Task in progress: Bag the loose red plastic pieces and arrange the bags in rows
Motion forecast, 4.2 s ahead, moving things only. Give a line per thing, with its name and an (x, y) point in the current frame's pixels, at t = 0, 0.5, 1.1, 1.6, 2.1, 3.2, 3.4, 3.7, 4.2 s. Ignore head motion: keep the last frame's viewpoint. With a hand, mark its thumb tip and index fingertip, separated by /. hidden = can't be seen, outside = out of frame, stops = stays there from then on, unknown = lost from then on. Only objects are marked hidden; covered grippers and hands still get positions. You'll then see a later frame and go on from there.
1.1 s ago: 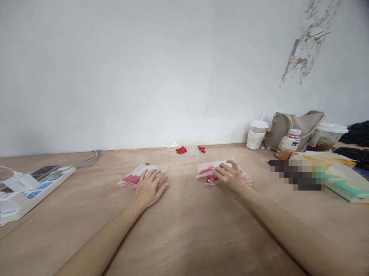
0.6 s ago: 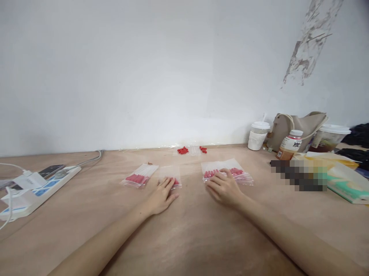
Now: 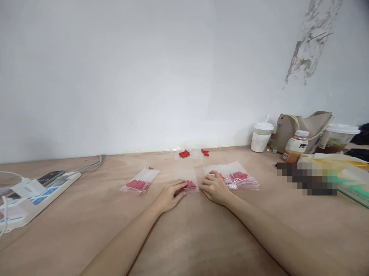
left hand: (185, 193)/(189, 183) (186, 189)/(189, 187) (189, 189)/(187, 192) (193, 192)/(187, 193) (181, 193)/(184, 193) (185, 189)/(183, 194) (189, 190)/(191, 193) (190, 192)/(190, 194) (181, 185)/(181, 187)

